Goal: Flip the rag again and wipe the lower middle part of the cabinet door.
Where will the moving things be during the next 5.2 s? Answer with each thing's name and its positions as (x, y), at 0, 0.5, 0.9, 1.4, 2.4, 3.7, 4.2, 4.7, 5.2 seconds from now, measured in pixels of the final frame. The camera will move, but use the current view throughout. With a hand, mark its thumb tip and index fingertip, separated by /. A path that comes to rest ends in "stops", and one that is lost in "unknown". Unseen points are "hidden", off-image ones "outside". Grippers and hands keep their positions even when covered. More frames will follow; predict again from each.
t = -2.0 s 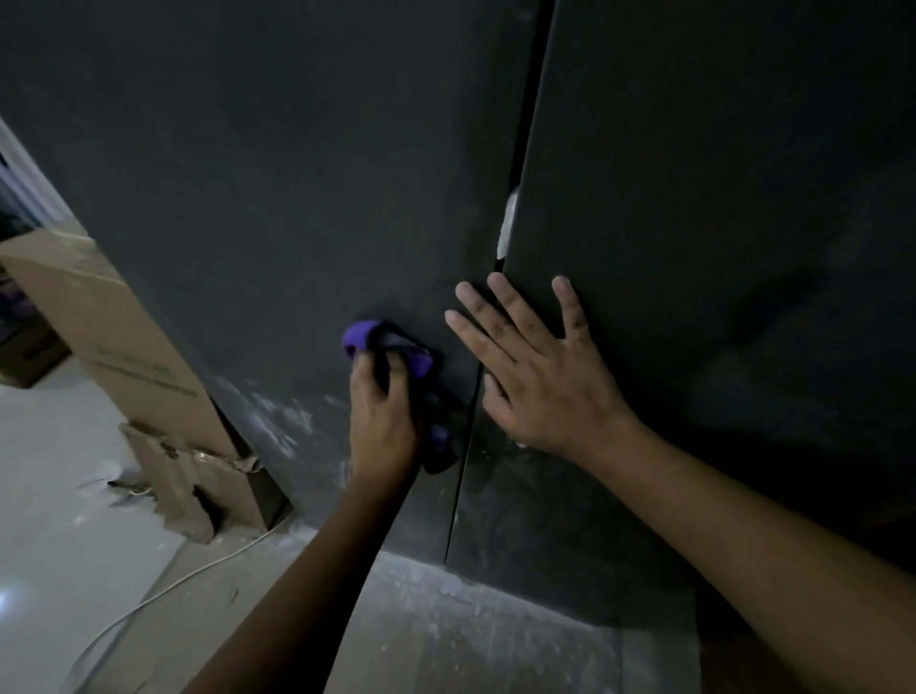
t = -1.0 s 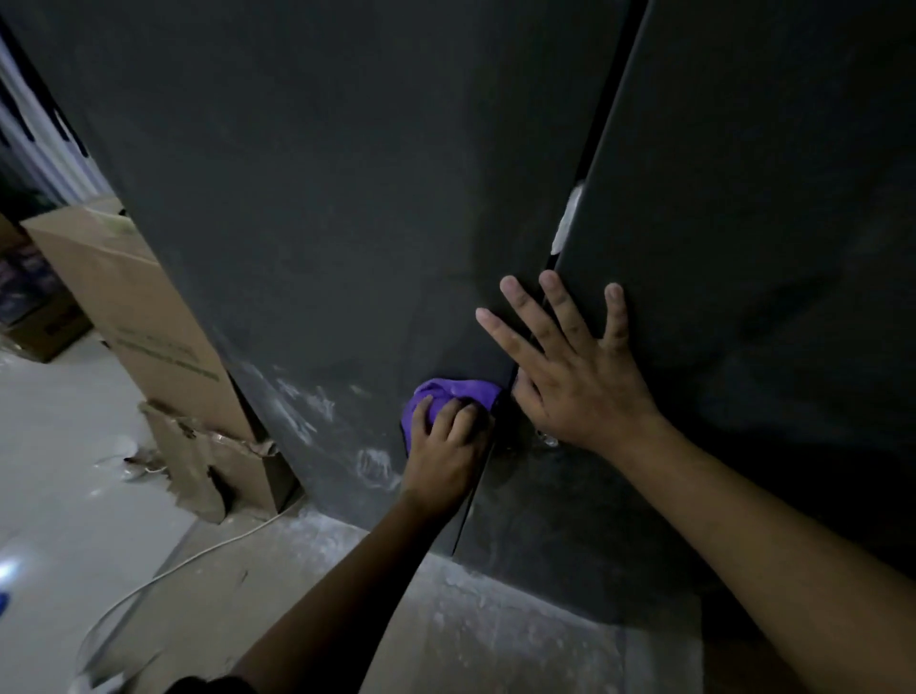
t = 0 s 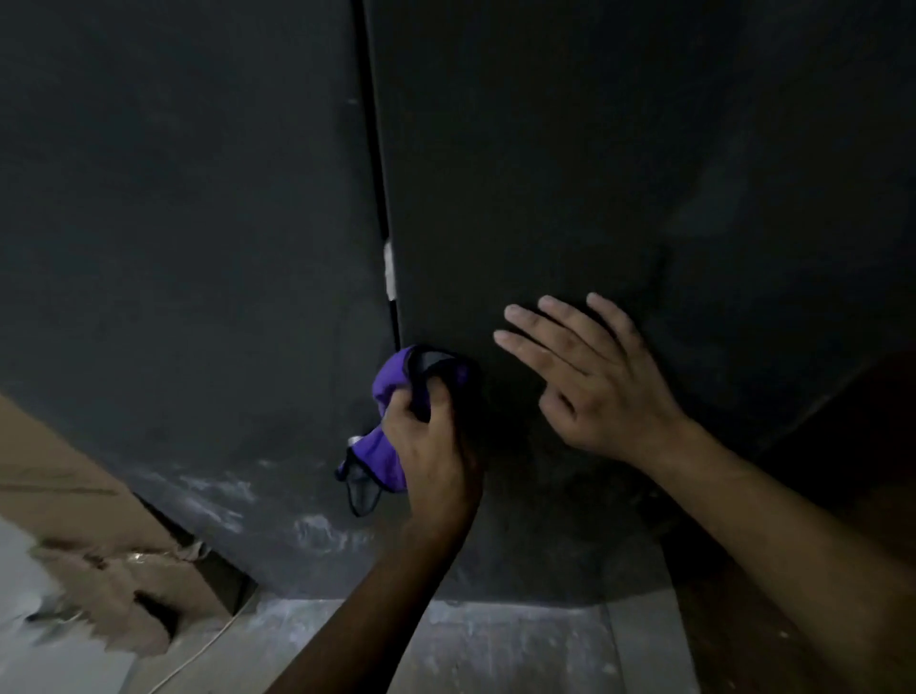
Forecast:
purple rag with black trim: (398, 408) (481, 430) (535, 433) (605, 431) (636, 468) (527, 410) (513, 430) (484, 385) (475, 386)
left hand: (458, 429)/(436, 377) (516, 478)/(538, 425) (588, 480)/(606, 451) (635, 483)/(660, 443) (659, 513)/(656, 497) (519, 413)/(545, 384) (400, 402)/(427, 381) (362, 395)/(384, 381) (395, 351)/(402, 338)
right hand: (554, 370)/(508, 317) (654, 431)/(609, 372) (720, 473)/(684, 401) (773, 482)/(764, 396) (764, 472)/(767, 392) (512, 478)/(542, 413) (455, 455)/(489, 430) (444, 404)/(452, 387) (456, 396)/(468, 364)

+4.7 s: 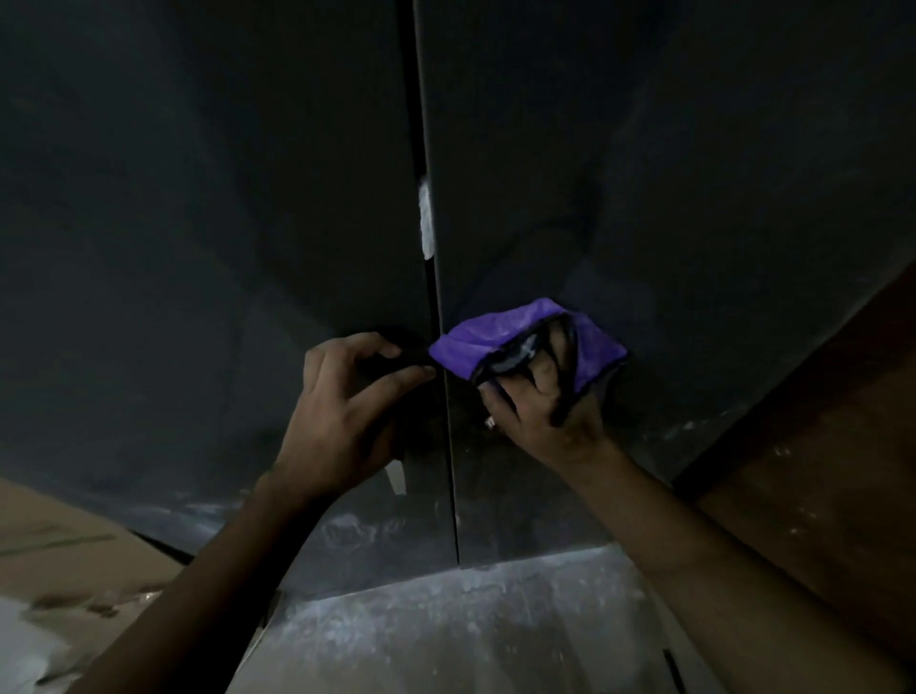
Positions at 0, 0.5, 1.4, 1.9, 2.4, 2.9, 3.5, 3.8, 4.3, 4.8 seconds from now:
purple rag with black trim: (527, 343) (528, 345) (588, 408) (529, 387) (484, 397) (451, 405) (145, 232) (196, 399) outside (74, 431)
left hand: (404, 378)/(418, 359) (437, 320)/(434, 305) (522, 432)/(541, 373) (421, 465)/(421, 409) (325, 476)/(313, 416) (311, 475)/(292, 403) outside outside outside outside
right hand: (485, 373)/(491, 353) (500, 361)/(514, 322) (578, 430)/(583, 392) (499, 427)/(476, 384) (476, 444)/(426, 417) (437, 450)/(377, 443) (169, 320)/(12, 229) (190, 445)/(209, 419) outside (59, 487)/(23, 448)

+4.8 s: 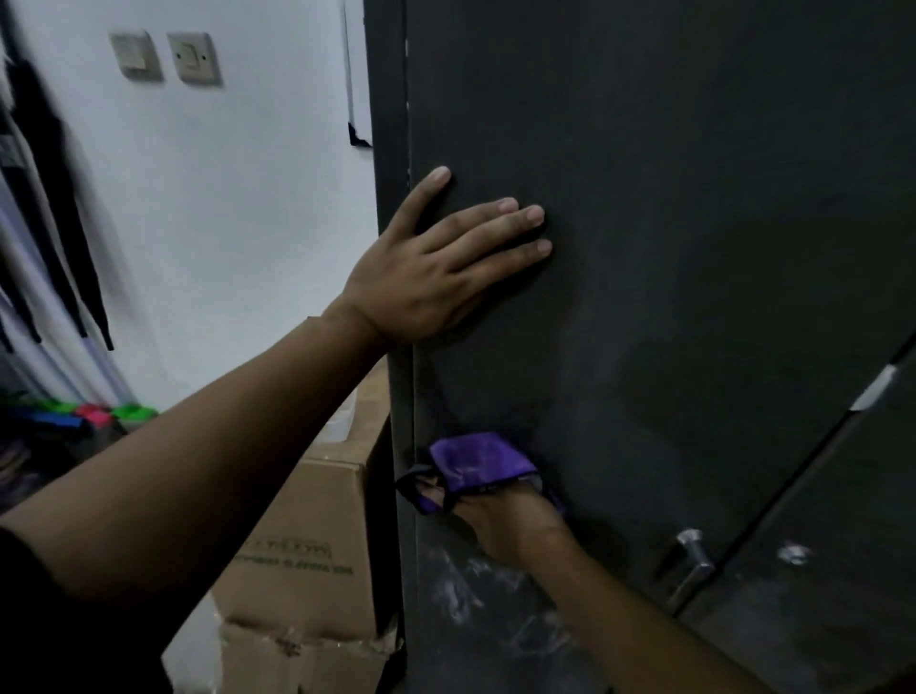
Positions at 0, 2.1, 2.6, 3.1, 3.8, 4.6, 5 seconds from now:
purple rag with black trim: (472, 471) (494, 475) (493, 490) (492, 504) (501, 524) (482, 537) (519, 535)
left hand: (498, 263)/(538, 223) (502, 269)/(541, 218) (502, 287)/(532, 223) (490, 319)/(514, 257) (463, 573)/(467, 530) (483, 551)/(472, 546) (517, 533)/(504, 524)
right hand: (461, 514)/(429, 475) (442, 525)/(444, 464) unknown

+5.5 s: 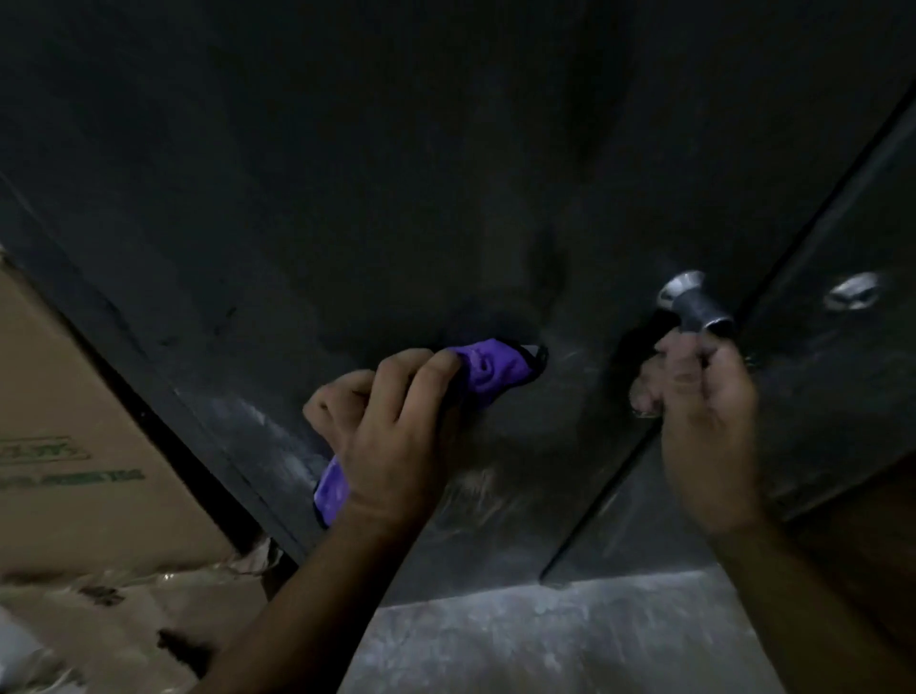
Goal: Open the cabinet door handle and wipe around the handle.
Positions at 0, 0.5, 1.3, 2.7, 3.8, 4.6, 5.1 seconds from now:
purple rag with black trim: (437, 393) (450, 420) (434, 447) outside (512, 495) (512, 524) (476, 495)
left hand: (455, 379)/(446, 357) (490, 408)/(490, 393) (447, 419)/(450, 410) outside (530, 491)/(535, 468) (512, 526)/(527, 504) (475, 492)/(484, 469)
right hand: (688, 331)/(660, 349) (717, 327)/(671, 355) (681, 361)/(648, 372) outside/(640, 690) (567, 503)/(595, 464) (579, 488)/(590, 461) (582, 486)/(591, 461)

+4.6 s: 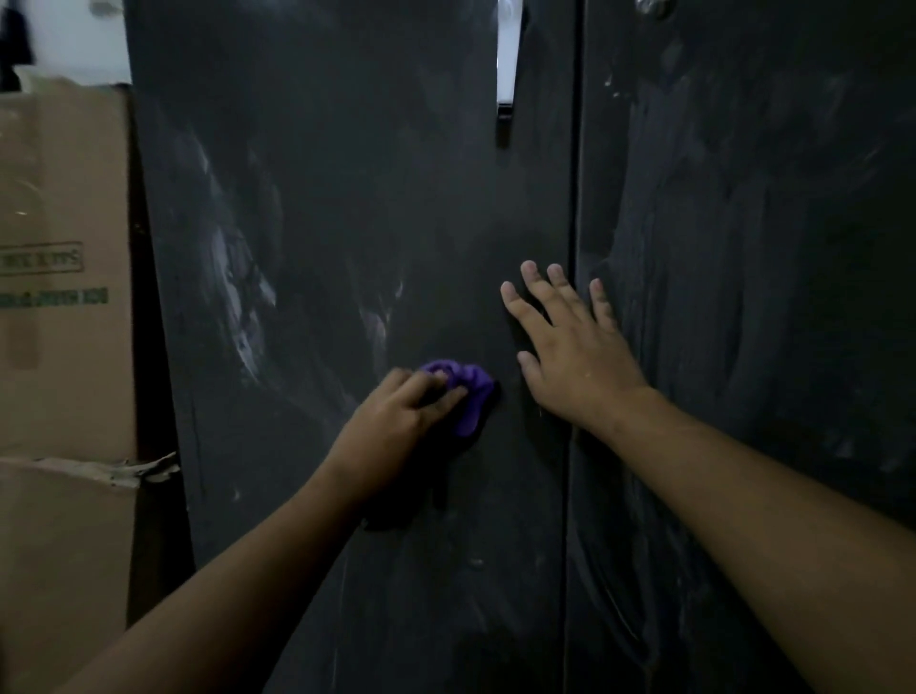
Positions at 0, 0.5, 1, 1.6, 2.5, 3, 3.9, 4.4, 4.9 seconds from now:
purple rag with black trim: (441, 412) (389, 328) (367, 398) (401, 480) (468, 434) (675, 408) (722, 245) (662, 201) (677, 176)
left hand: (440, 414)/(461, 384) (387, 322)/(393, 275) (363, 385)/(379, 342) (411, 462)/(434, 434) (467, 373)/(482, 344) (705, 304)/(750, 255) (573, 300)/(570, 192) (537, 215)/(539, 131) (530, 238)/(525, 179)
right hand: (520, 349)/(511, 275) (523, 346)/(511, 272) (529, 362)/(502, 291) (509, 373)/(501, 295) (499, 412)/(502, 336) (644, 367)/(671, 296) (713, 160)/(725, 163) (664, 155)/(632, 102) (666, 148)/(636, 69)

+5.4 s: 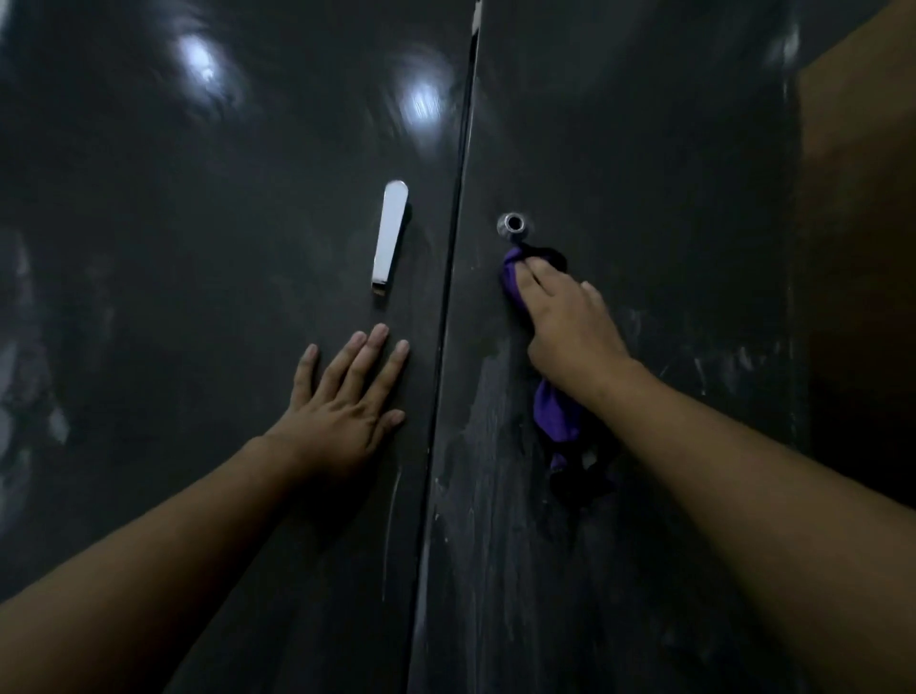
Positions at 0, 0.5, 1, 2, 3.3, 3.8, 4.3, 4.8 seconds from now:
purple rag with black trim: (551, 365) (562, 377) (544, 481) (495, 382) (488, 500) (502, 542) (476, 599) (448, 621)
left hand: (404, 406)/(402, 338) (401, 405)/(402, 338) (404, 410)/(405, 344) (404, 417)/(406, 349) (401, 425)/(400, 360) (402, 426)/(402, 358) (404, 429)/(401, 359) (370, 444)/(401, 364)
right hand: (542, 331)/(521, 256) (558, 343)/(510, 280) (541, 456)/(492, 404) (487, 347)/(439, 278) (485, 490)/(426, 426) (505, 523)/(445, 465) (480, 592)/(418, 530) (451, 601)/(389, 545)

